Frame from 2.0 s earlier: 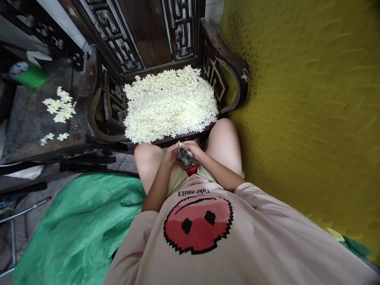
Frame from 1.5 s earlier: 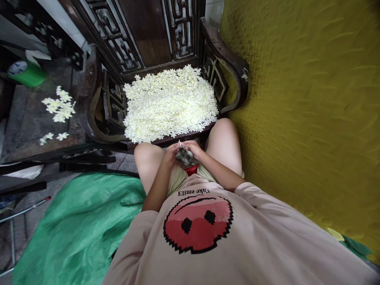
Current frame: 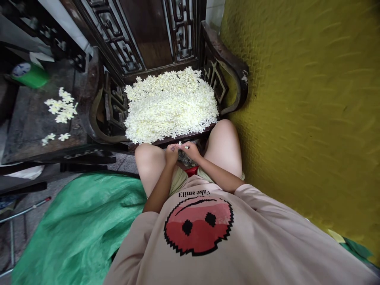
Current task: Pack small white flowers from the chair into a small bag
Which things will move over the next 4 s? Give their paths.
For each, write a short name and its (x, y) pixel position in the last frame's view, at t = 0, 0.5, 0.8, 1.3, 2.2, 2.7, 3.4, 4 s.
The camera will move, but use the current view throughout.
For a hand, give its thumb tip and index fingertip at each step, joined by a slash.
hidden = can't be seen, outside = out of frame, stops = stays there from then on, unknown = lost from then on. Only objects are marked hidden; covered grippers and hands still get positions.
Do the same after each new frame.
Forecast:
small white flower: (180, 144) (177, 146) (173, 144) (178, 146) (185, 149) (188, 151) (183, 144) (182, 147)
small white flower: hidden hidden (181, 143) (183, 150) (186, 118) hidden hidden hidden
left hand: (178, 146)/(178, 146) (173, 144)/(173, 146) (169, 143)/(171, 144) (174, 145)/(175, 146) (177, 147)/(178, 147) (190, 152)/(189, 149) (181, 145)/(181, 146) (181, 145)/(181, 148)
right hand: (178, 146)/(180, 149) (180, 146)/(181, 149) (184, 144)/(182, 147) (180, 146)/(179, 150) (184, 115)/(184, 118) (188, 148)/(185, 149) (183, 144)/(185, 144) (183, 146)/(183, 148)

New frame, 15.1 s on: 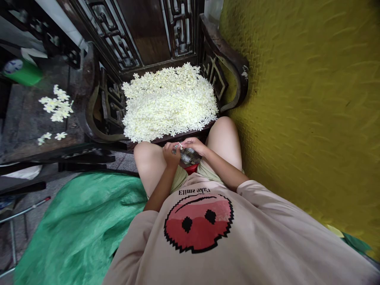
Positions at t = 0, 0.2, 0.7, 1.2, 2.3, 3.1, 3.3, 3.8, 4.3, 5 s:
small white flower: (181, 146) (181, 146) (181, 147) (181, 147) (181, 145) (179, 144) (174, 141) (175, 142) (182, 143) (183, 144)
small white flower: hidden hidden hidden hidden hidden (193, 135) (189, 133) (179, 102) hidden hidden
right hand: (182, 146)/(181, 145) (182, 146)/(181, 145) (182, 146)/(181, 145) (182, 146)/(181, 145) (182, 145)/(179, 141) (191, 129)/(192, 133) (190, 131)/(191, 133) (176, 100)/(178, 95) (187, 146)/(186, 143) (183, 143)/(185, 144)

